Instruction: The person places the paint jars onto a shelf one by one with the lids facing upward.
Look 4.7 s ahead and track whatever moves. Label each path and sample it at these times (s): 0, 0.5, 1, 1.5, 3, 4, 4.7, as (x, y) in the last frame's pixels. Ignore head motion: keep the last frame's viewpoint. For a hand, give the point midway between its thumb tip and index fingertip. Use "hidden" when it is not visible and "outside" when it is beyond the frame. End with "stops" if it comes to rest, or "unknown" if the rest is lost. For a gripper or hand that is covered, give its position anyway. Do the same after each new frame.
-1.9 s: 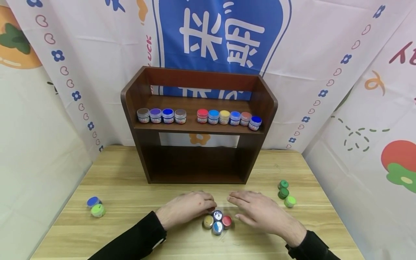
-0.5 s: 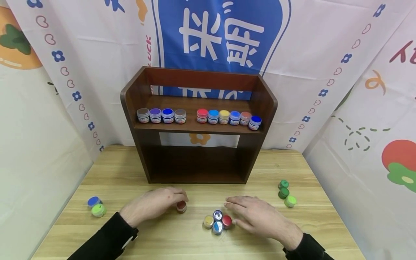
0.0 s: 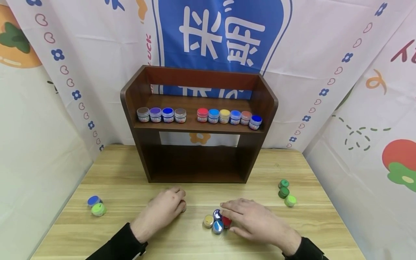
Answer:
paint jar with reddish-brown lid: (182, 205) (183, 204) (182, 200) (178, 191) (185, 141) (192, 117) (192, 116)
left hand: (179, 202) (179, 206) (178, 200) (171, 189) (177, 139) (187, 118) (187, 118)
right hand: (219, 220) (217, 224) (217, 221) (218, 215) (230, 177) (238, 168) (238, 168)

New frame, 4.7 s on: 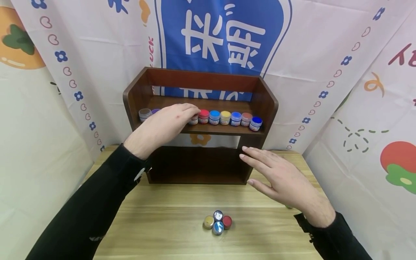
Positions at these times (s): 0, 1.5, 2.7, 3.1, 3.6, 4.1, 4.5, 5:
left hand: (189, 119) (198, 168) (213, 201) (214, 209) (215, 215) stops
right hand: (239, 169) (248, 172) (263, 172) (267, 171) (275, 176) (276, 183) (274, 183) (273, 181)

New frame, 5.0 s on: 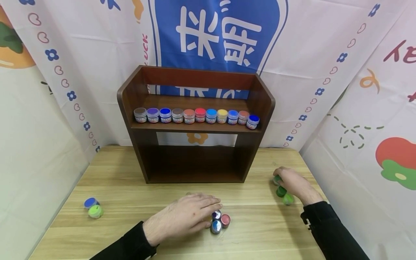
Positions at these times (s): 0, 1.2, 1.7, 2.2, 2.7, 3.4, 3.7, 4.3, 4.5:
paint jar with emerald green lid: (278, 180) (251, 184) (234, 181) (225, 176) (224, 173) stops
left hand: (211, 215) (200, 199) (195, 200) (191, 200) (191, 200) (188, 201) (193, 207) (201, 217) (202, 220)
right hand: (270, 179) (244, 182) (228, 180) (220, 174) (218, 171) (214, 174) (215, 181) (221, 198) (221, 204)

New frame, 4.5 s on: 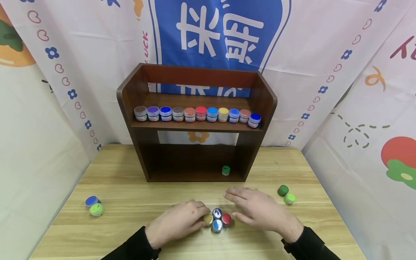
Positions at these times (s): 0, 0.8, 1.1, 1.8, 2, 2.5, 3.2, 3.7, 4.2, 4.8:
paint jar with mustard yellow lid: (208, 220) (209, 219) (205, 214) (196, 199) (193, 192) (187, 180) (184, 172) stops
left hand: (202, 219) (204, 219) (202, 214) (194, 197) (190, 191) (182, 179) (178, 170) (179, 170) (183, 171) (186, 183)
right hand: (222, 204) (222, 211) (222, 210) (223, 206) (222, 205) (224, 199) (227, 195) (227, 196) (225, 198) (220, 215)

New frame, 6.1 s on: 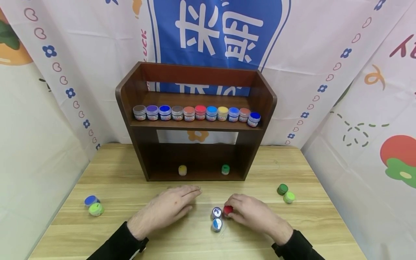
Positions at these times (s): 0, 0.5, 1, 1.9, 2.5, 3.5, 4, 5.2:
paint jar with crimson red lid: (228, 211) (221, 197) (213, 184) (209, 170) stops
left hand: (191, 199) (190, 196) (186, 191) (184, 190) (185, 191) (183, 192) (164, 190) (102, 209)
right hand: (221, 213) (214, 199) (205, 185) (202, 170) (202, 169) (197, 184) (194, 196) (190, 215)

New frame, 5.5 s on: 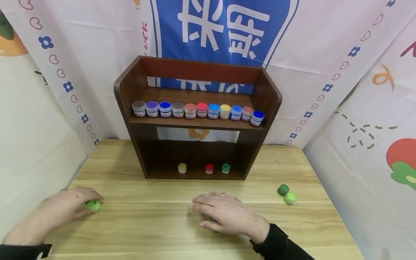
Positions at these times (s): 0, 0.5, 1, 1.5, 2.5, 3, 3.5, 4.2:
paint jar with lime green lid: (94, 206) (101, 204) (111, 199) (127, 194) (153, 186) (162, 176) (169, 171) (174, 170)
left hand: (94, 207) (97, 203) (108, 198) (125, 195) (150, 185) (156, 176) (163, 168) (167, 168)
right hand: (191, 214) (192, 213) (194, 211) (198, 205) (207, 198) stops

